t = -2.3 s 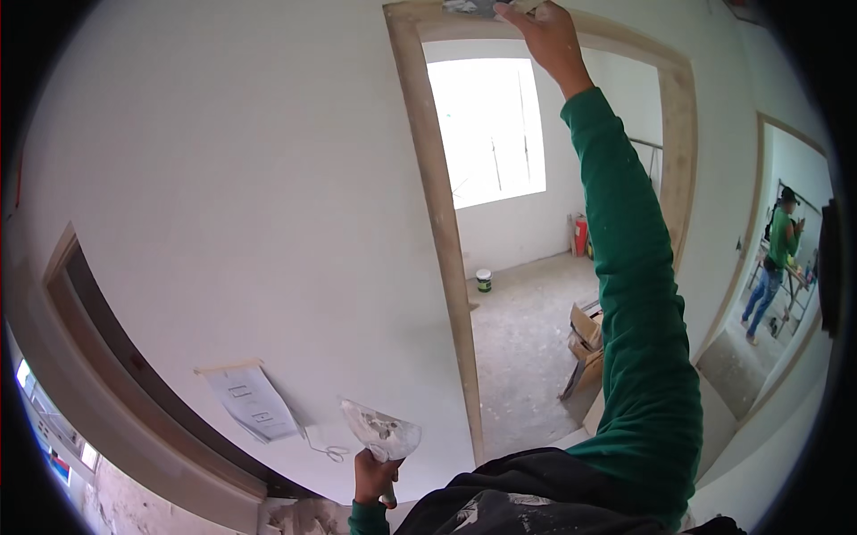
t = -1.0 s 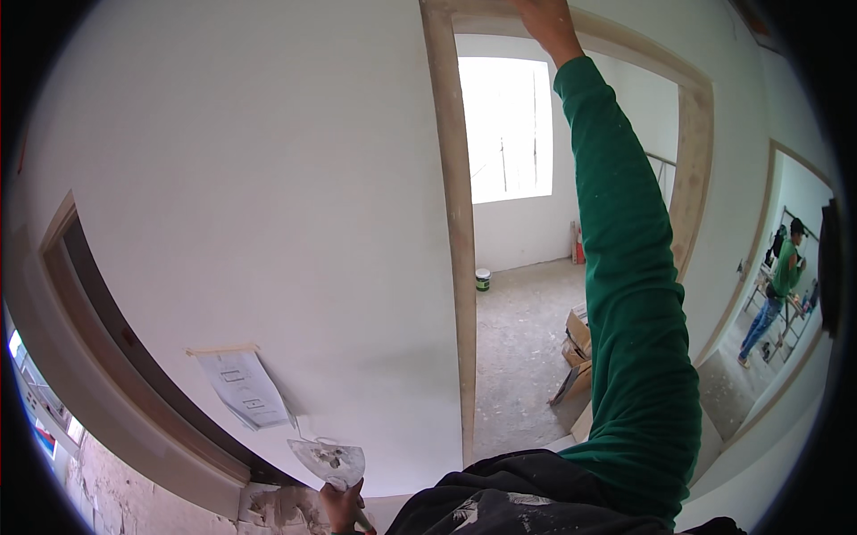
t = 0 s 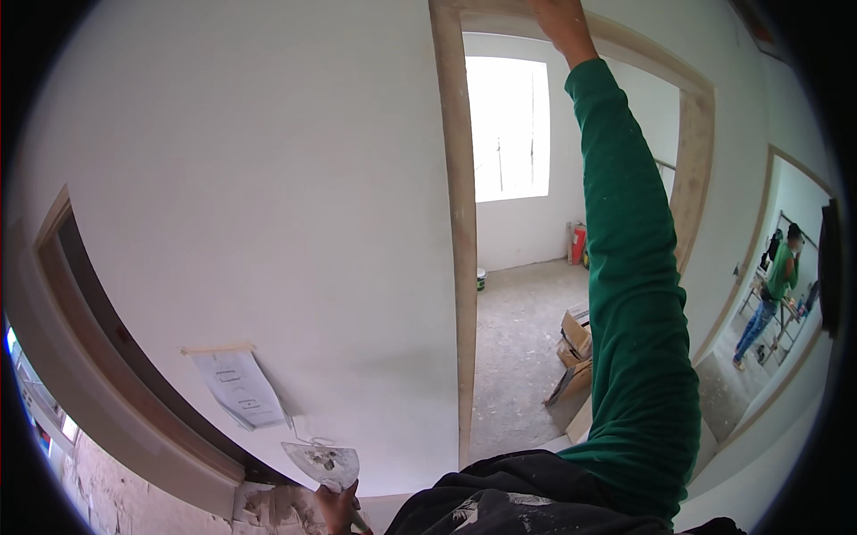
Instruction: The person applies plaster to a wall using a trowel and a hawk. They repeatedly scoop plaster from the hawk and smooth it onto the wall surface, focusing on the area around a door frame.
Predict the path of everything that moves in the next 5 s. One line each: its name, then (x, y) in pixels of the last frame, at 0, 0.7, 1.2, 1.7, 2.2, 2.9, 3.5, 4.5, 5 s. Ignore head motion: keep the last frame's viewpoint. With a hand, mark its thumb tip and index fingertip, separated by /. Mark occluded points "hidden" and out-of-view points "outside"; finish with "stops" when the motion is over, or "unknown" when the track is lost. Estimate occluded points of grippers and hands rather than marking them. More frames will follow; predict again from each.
curved wide putty knife with plaster: (324, 464) (325, 463) (327, 465) (341, 455) (346, 442) (362, 499) (371, 488) (385, 525) outside
rectangular metal plaster scraper: hidden hidden hidden (549, 11) (377, 452) (384, 480) (386, 463) (464, 468) (500, 471)
left hand: (355, 481)/(349, 483) (355, 481)/(350, 484) (356, 483)/(352, 485) (368, 475)/(363, 475) (363, 467)/(357, 467) (376, 517)/(373, 517) (392, 502)/(388, 500) (409, 534)/outside outside
right hand: outside outside outside (562, 29)/(567, 48) (390, 462)/(370, 453) (398, 488)/(380, 480) (393, 458)/(380, 462) (464, 464)/(470, 461) (498, 466)/(495, 453)

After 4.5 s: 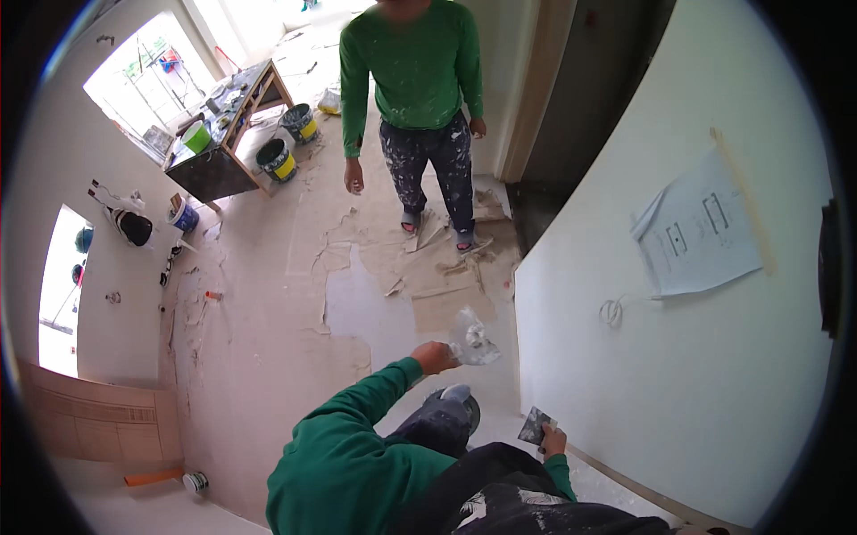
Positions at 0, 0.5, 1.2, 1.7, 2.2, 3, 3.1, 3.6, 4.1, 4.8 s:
curved wide putty knife with plaster: (471, 340) (382, 382) (358, 378) (425, 350) (483, 384) (471, 403) (465, 408) (454, 464) (494, 500) outside
rectangular metal plaster scraper: (537, 427) (519, 455) (449, 501) (406, 522) hidden hidden hidden outside (393, 534) outside
left hand: (457, 370)/(445, 369) (384, 405)/(370, 410) (361, 394)/(354, 396) (421, 367)/(409, 366) (465, 388)/(460, 379) (451, 412)/(452, 402) (451, 417)/(452, 408) (435, 464)/(435, 454) (471, 504)/(468, 496) outside
right hand: (544, 428)/(544, 432) (527, 454)/(542, 451) (430, 534)/outside (407, 518)/(403, 519) (403, 522)/(395, 520) (399, 526)/(395, 527) (398, 530)/(393, 530) (383, 532)/outside outside outside

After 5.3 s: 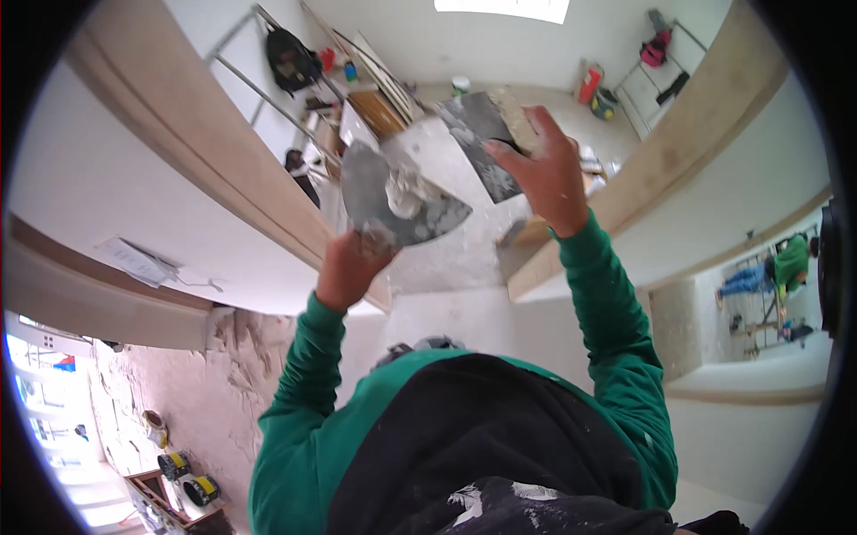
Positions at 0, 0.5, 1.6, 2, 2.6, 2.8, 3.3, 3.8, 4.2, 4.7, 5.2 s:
curved wide putty knife with plaster: (399, 201) (377, 227) (383, 202) (385, 196) (386, 193) (388, 194) (390, 188) (385, 185) (386, 187) (390, 181) (391, 178)
left hand: (395, 252)/(380, 238) (392, 258)/(378, 260) (400, 228)/(387, 235) (403, 222)/(389, 228) (402, 218)/(388, 225) (399, 218)/(389, 227) (400, 211)/(391, 222) (400, 206)/(388, 215) (399, 209)/(387, 216) (402, 202)/(391, 211) (400, 200)/(388, 205)

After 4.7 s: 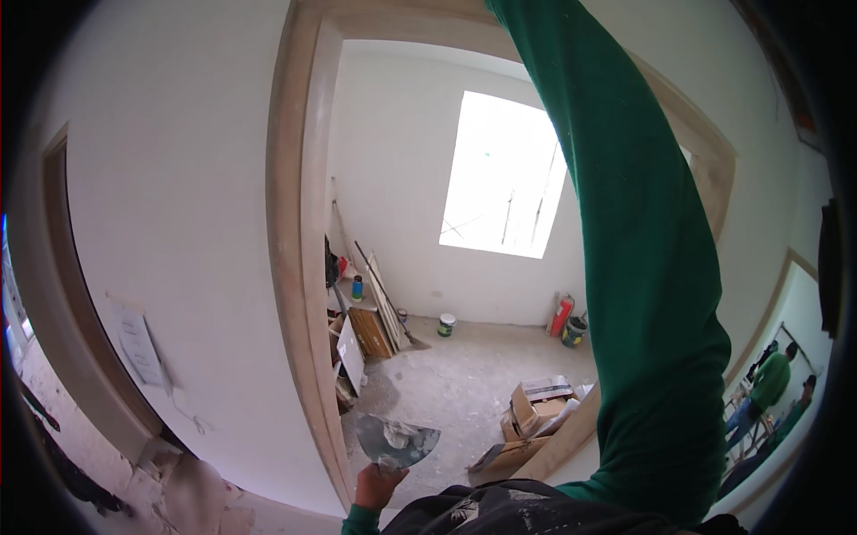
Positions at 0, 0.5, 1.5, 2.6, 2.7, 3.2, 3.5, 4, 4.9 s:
curved wide putty knife with plaster: (395, 441) (397, 438) (372, 416) (412, 432) (407, 434) (401, 437) (402, 438) (418, 430) (401, 431)
rectangular metal plaster scraper: hidden hidden (479, 222) hidden hidden (468, 12) (479, 123) (478, 351) (547, 40)
left hand: (406, 471)/(391, 472) (404, 469)/(388, 466) (383, 453)/(381, 451) (426, 467)/(418, 463) (423, 468)/(417, 463) (415, 469)/(408, 464) (419, 472)/(408, 468) (432, 467)/(423, 469) (419, 465)/(413, 462)
right hand: outside outside (495, 211)/(482, 183) outside outside outside outside (477, 357)/(468, 348) (543, 35)/(545, 39)

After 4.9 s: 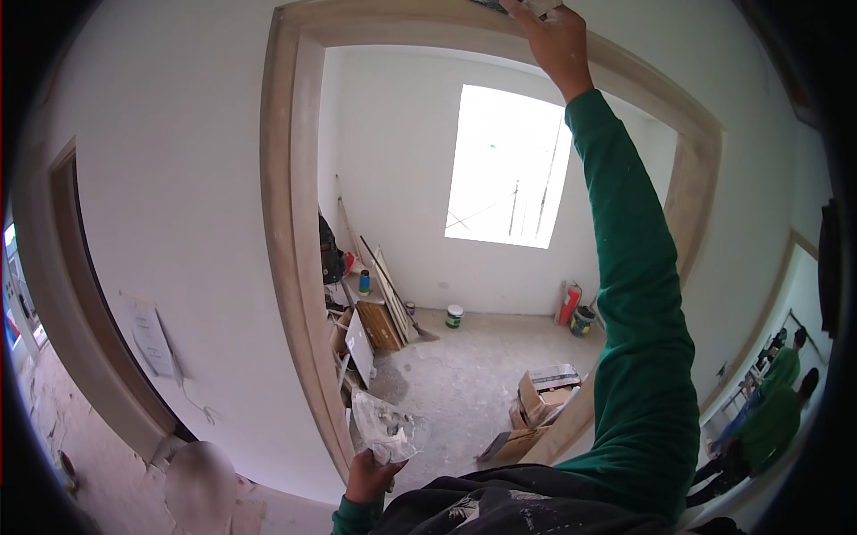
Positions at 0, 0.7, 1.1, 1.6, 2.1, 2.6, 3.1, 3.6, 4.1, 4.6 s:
curved wide putty knife with plaster: (386, 428) (382, 429) (398, 423) (375, 425) (383, 423) (380, 412) (387, 348) (390, 396) (386, 398) (383, 400)
rectangular metal plaster scraper: (516, 5) (506, 110) (495, 182) (482, 136) (430, 12) (429, 63) (453, 312) (515, 18) (516, 9) (510, 10)
left hand: (402, 463)/(397, 459) (402, 463)/(396, 459) (412, 461)/(408, 456) (396, 455)/(390, 455) (403, 459)/(398, 455) (397, 447)/(393, 441) (386, 401)/(371, 389) (396, 432)/(386, 421) stops
right hand: outside/(514, 5) outside (500, 212)/(497, 208) (496, 159)/(484, 144) (462, 18)/(462, 10) (458, 75)/(442, 56) (467, 314)/(463, 289) outside outside outside

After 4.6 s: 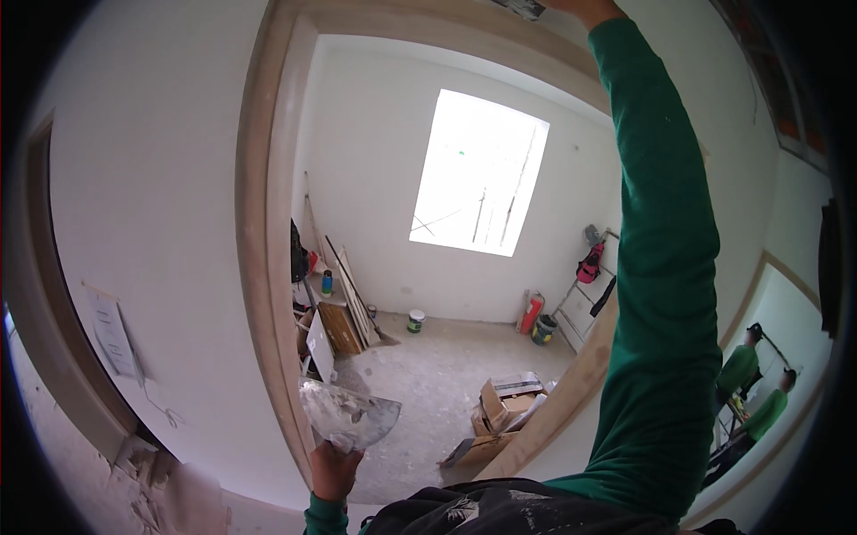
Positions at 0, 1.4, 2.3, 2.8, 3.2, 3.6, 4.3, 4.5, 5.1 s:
curved wide putty knife with plaster: (348, 416) (398, 395) (396, 404) (403, 414) (402, 414) (397, 414) (391, 414) (390, 415) (411, 425)
rectangular metal plaster scraper: (521, 8) (408, 249) hidden hidden (527, 17) (539, 19) (526, 201) (514, 265) (472, 411)
left hand: (356, 448)/(349, 439) (400, 437)/(392, 426) (403, 443)/(398, 444) (410, 450)/(405, 450) (408, 451)/(404, 449) (407, 452)/(401, 450) (405, 451)/(399, 450) (405, 452)/(399, 451) (416, 460)/(401, 467)
right hand: outside (419, 219)/(398, 242) outside outside (532, 8)/(535, 1) (527, 9)/(527, 11) outside outside (476, 416)/(460, 406)

